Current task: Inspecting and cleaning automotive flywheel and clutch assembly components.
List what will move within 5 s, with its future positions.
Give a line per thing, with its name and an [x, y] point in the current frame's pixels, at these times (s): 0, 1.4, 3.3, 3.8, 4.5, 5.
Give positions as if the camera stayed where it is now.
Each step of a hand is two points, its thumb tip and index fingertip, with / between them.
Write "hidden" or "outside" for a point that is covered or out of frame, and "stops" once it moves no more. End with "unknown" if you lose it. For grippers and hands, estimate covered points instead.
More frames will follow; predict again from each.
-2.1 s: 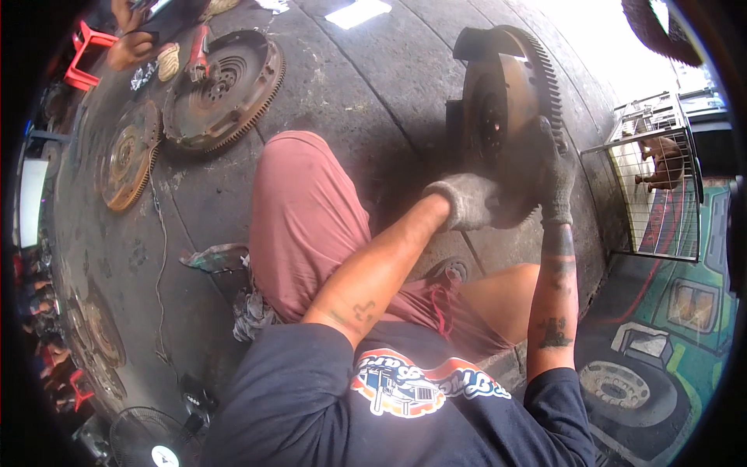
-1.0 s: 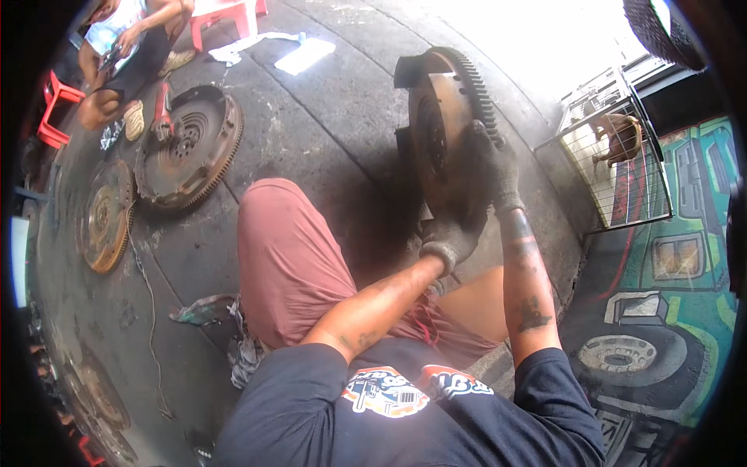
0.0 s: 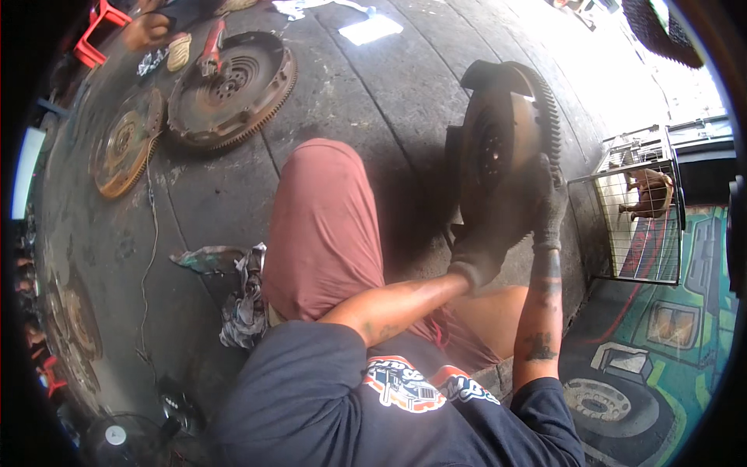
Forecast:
left hand: [506, 253]/[501, 235] [506, 245]/[512, 227] [535, 249]/[518, 241] [522, 227]/[513, 215] [492, 218]/[484, 202] [496, 231]/[487, 223]
right hand: [545, 163]/[538, 165] [547, 159]/[544, 152] [542, 160]/[541, 151] [544, 159]/[540, 159] [544, 158]/[539, 159] [545, 151]/[549, 132]

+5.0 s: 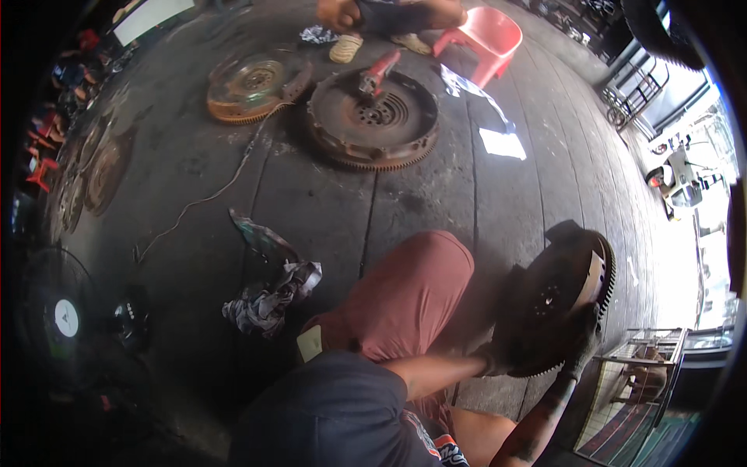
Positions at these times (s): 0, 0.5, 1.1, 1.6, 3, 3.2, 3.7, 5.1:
large rusty flywheel with toothed ring gear: [556, 301] [556, 303] [555, 299] [551, 297] [564, 295] [565, 289] [570, 280] hidden
left hand: [513, 368]/[509, 358] [522, 354]/[522, 344] [536, 332]/[539, 322] [582, 313]/[578, 304] [558, 331]/[557, 322] [556, 328]/[555, 317] [552, 330]/[550, 321] [549, 339]/[544, 333]
right hand: [582, 322]/[593, 308] [574, 331]/[592, 319] [576, 305]/[593, 299] [595, 285]/[600, 290] [587, 302]/[599, 298] [593, 299]/[591, 302] [579, 305]/[585, 299] unknown

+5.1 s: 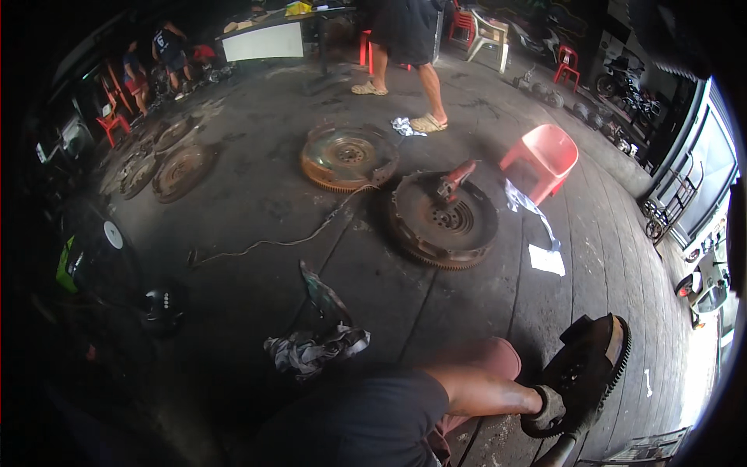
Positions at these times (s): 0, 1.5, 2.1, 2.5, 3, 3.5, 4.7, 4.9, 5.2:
left hand: [554, 424]/[550, 420] [545, 423]/[543, 421] [540, 427]/[542, 424] [536, 426]/[543, 419] [545, 426]/[546, 419] [539, 422]/[542, 415] [551, 414]/[558, 406] [533, 425]/[537, 418] [545, 416]/[552, 410]

